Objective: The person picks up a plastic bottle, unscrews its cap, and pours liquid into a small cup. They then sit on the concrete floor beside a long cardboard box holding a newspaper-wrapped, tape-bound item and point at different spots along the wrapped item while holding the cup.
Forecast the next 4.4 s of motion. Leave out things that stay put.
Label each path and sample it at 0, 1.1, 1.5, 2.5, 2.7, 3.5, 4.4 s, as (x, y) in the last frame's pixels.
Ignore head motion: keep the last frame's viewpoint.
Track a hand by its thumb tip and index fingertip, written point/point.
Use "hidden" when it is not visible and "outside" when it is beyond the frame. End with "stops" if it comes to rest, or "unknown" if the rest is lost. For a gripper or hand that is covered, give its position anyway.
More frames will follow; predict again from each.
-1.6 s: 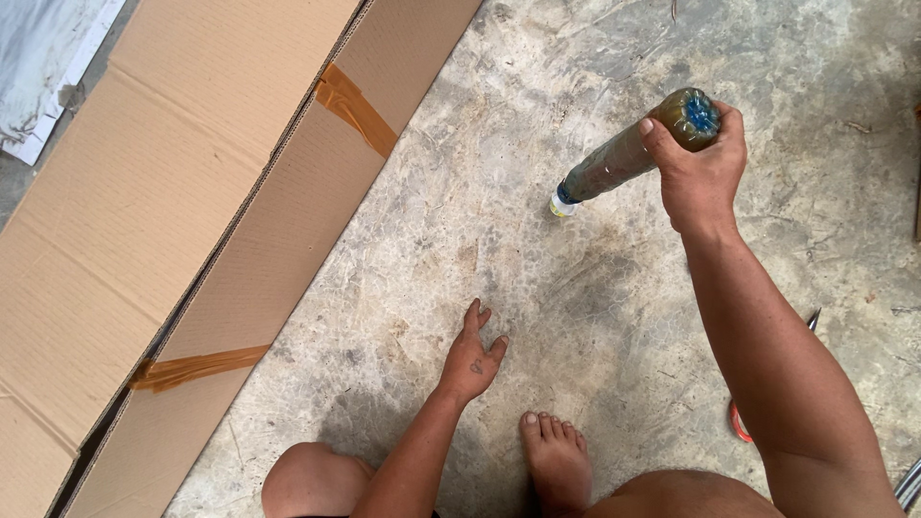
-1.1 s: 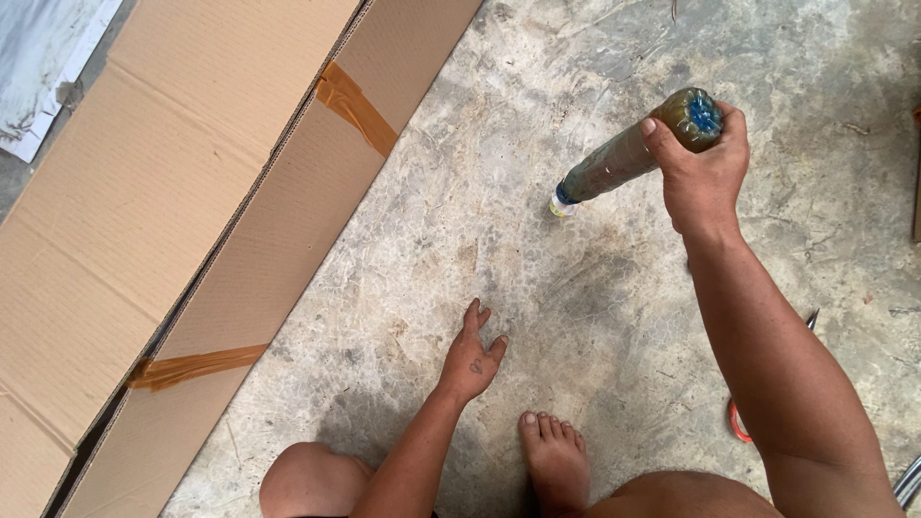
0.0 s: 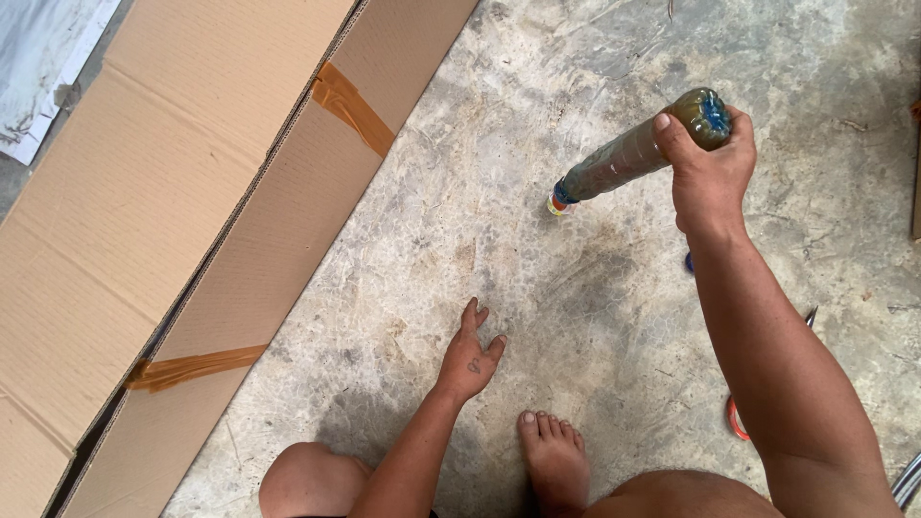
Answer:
clear plastic bottle: (640, 150) (651, 184) (651, 199) (648, 211) (650, 203) (655, 182) (660, 171)
small white and green cup: (560, 204) (560, 204) (560, 204) (560, 213) (561, 203) (551, 183) (553, 195)
left hand: (503, 338)/(469, 297) (508, 321)/(484, 290) (536, 276)/(505, 233) (569, 236)/(536, 192) (569, 228)/(535, 183) (559, 207)/(522, 150) (563, 221)/(517, 160)
right hand: (665, 119)/(706, 105) (713, 155)/(698, 168) (713, 173)/(695, 181) (718, 189)/(697, 196) (720, 185)/(700, 190) (726, 148)/(706, 155) (735, 138)/(698, 147)

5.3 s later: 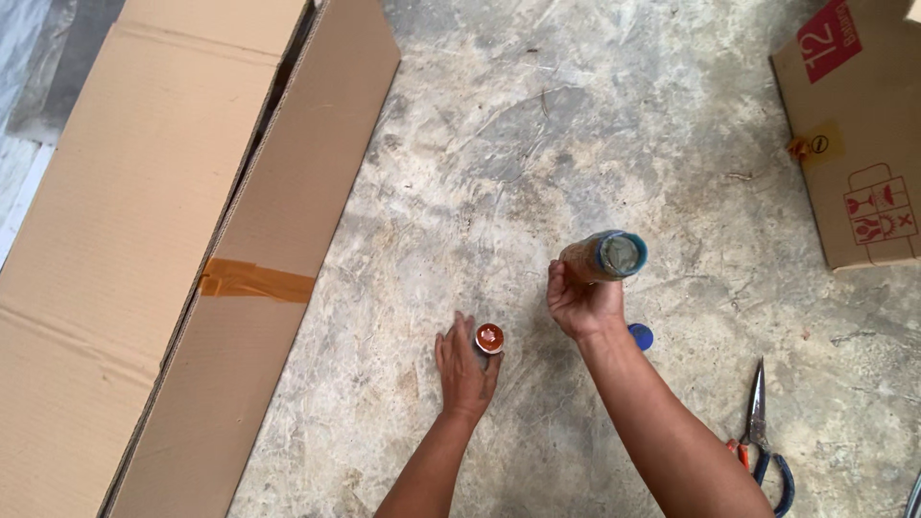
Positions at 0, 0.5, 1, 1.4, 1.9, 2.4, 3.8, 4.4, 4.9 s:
clear plastic bottle: (600, 258) (560, 302) (595, 317) (612, 337) (604, 335) (632, 311) (624, 284) stops
blue bottle cap: (639, 337) (639, 337) (666, 313) (644, 332) (636, 329) (660, 300) (657, 270) stops
long cardboard box: (158, 345) (158, 345) (158, 345) (158, 345) (158, 345) (158, 345) (158, 345) (56, 497) (90, 418)
left hand: (500, 356)/(458, 313) (584, 330)/(547, 270) (616, 341)/(577, 293) (605, 368)/(588, 312) (604, 366)/(588, 313) (641, 356)/(606, 280) outside outside outside
right hand: (602, 244)/(572, 254) (557, 292)/(526, 308) (648, 324)/(662, 297) (627, 355)/(631, 317) (628, 352)/(629, 316) (633, 337)/(666, 293) (446, 297)/(461, 258) (253, 287)/(264, 266) (537, 307)/(553, 277)

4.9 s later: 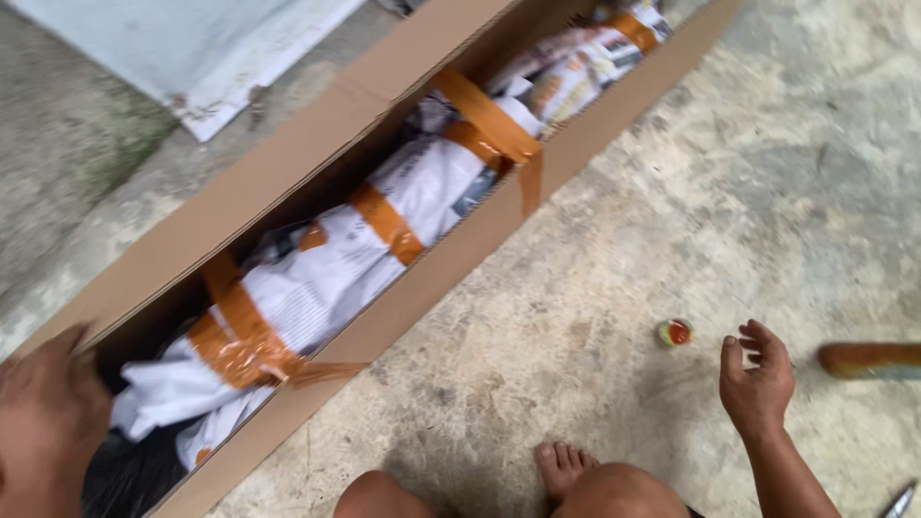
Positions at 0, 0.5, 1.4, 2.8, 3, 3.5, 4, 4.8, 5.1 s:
small white and green cup: (675, 332) (673, 338) (644, 285) (609, 231) (603, 217) (607, 212) (608, 208) (593, 215) (591, 207)
left hand: (88, 336)/(85, 319) (157, 362)/(97, 346) (377, 421)/(349, 405) (413, 368)/(394, 348) (476, 353)/(462, 331) (517, 280)/(511, 262) (486, 269)/(481, 254) (556, 210)/(586, 216) (556, 201)/(584, 209)
right hand: (721, 341)/(748, 324) (646, 353)/(699, 312) (632, 299)/(658, 249) (599, 245)/(619, 194) (594, 235)/(610, 193) (603, 245)/(603, 222) (606, 238)/(600, 219) (591, 246)/(594, 210) (614, 239)/(614, 203)

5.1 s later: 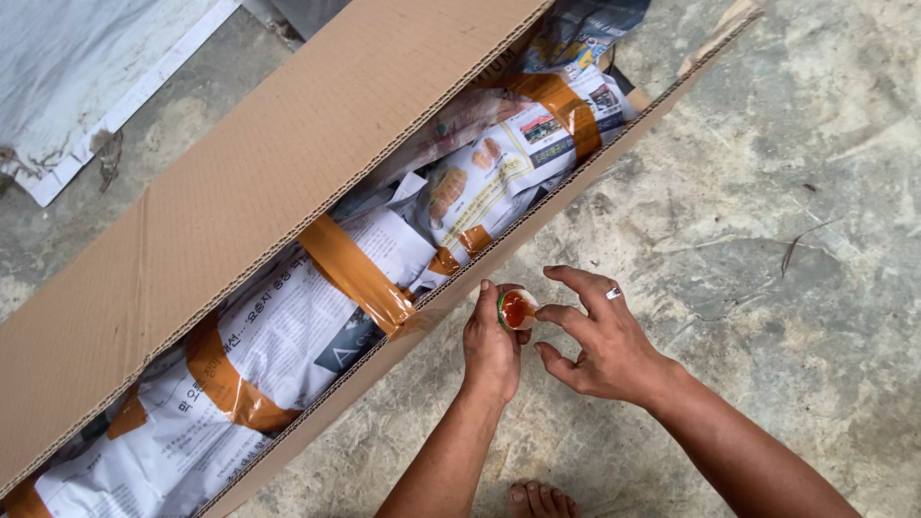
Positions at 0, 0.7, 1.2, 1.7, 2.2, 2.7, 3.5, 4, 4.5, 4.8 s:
small white and green cup: (517, 308) (517, 302) (525, 322) (532, 333) (534, 338) (532, 341) (528, 346) (526, 352) (520, 357) (517, 359)
left hand: (482, 283)/(517, 291) (486, 278)/(516, 287) (495, 294)/(530, 304) (504, 303)/(539, 314) (506, 307)/(541, 319) (503, 311)/(537, 321) (500, 316)/(535, 328) (497, 322)/(531, 333) (491, 326)/(526, 337) (488, 327)/(522, 339)
right hand: (543, 349)/(541, 313) (745, 202)/(748, 137) (737, 113)/(756, 33) (718, 119)/(745, 31) (727, 118)/(745, 25) (743, 109)/(738, 28) (710, 130)/(708, 55) (733, 111)/(731, 32) (693, 143)/(691, 72) (708, 141)/(680, 88)

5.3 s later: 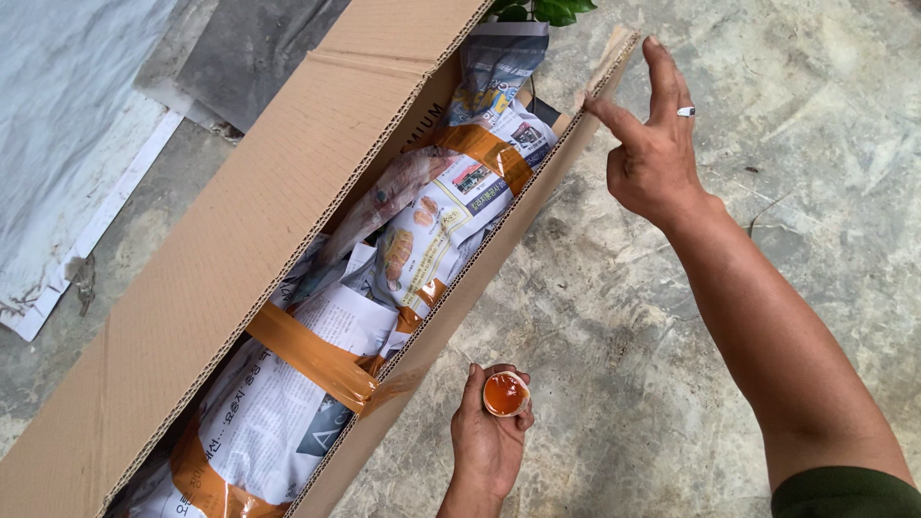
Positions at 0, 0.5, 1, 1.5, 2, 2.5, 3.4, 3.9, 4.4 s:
small white and green cup: (505, 394) (503, 395) (505, 394) (493, 385) (472, 369) (480, 369) (490, 379) (495, 386) (499, 389)
left hand: (471, 368)/(506, 372) (469, 368)/(506, 374) (472, 367)/(507, 372) (454, 360)/(491, 361) (426, 347)/(467, 342) (438, 344)/(483, 345) (448, 353)/(489, 355) (455, 357)/(496, 362) (457, 363)/(499, 367)
right hand: (639, 140)/(592, 108) (631, 148)/(581, 108) (628, 156)/(580, 128) (620, 160)/(580, 130) (535, 365)/(486, 359) (537, 378)/(496, 382) (626, 172)/(607, 95) (617, 178)/(587, 105) (627, 161)/(598, 95)

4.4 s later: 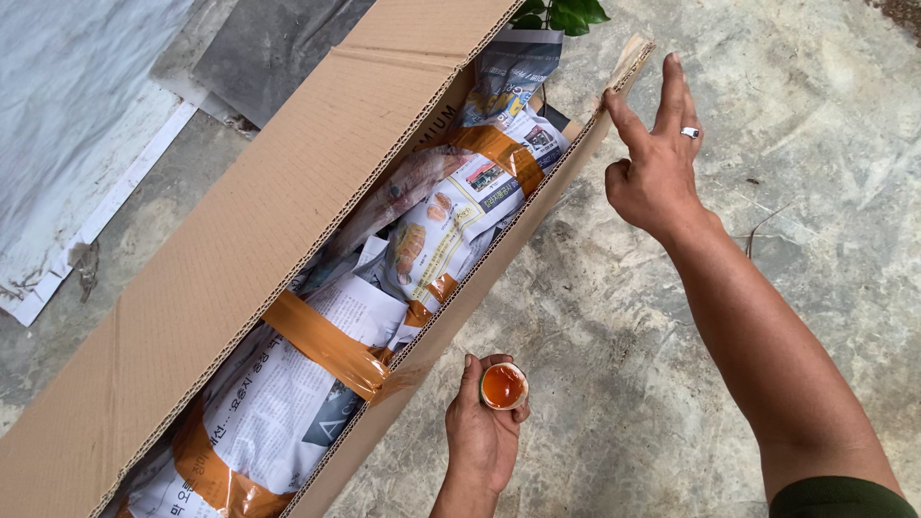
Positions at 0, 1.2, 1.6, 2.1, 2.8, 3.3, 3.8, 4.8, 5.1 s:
small white and green cup: (504, 386) (502, 389) (497, 381) (477, 366) (482, 370) (490, 372) (499, 371) (499, 380) (501, 382)
left hand: (464, 358)/(505, 364) (462, 361)/(501, 367) (456, 355)/(496, 359) (440, 347)/(475, 340) (446, 351)/(480, 342) (453, 352)/(486, 347) (460, 351)/(498, 346) (460, 360)/(497, 357) (462, 359)/(500, 358)
right hand: (634, 168)/(609, 103) (633, 171)/(596, 114) (620, 186)/(574, 143) (543, 382)/(487, 364) (547, 384)/(501, 387) (601, 325)/(572, 301) (603, 223)/(567, 153) (620, 204)/(570, 161) (635, 181)/(594, 128)

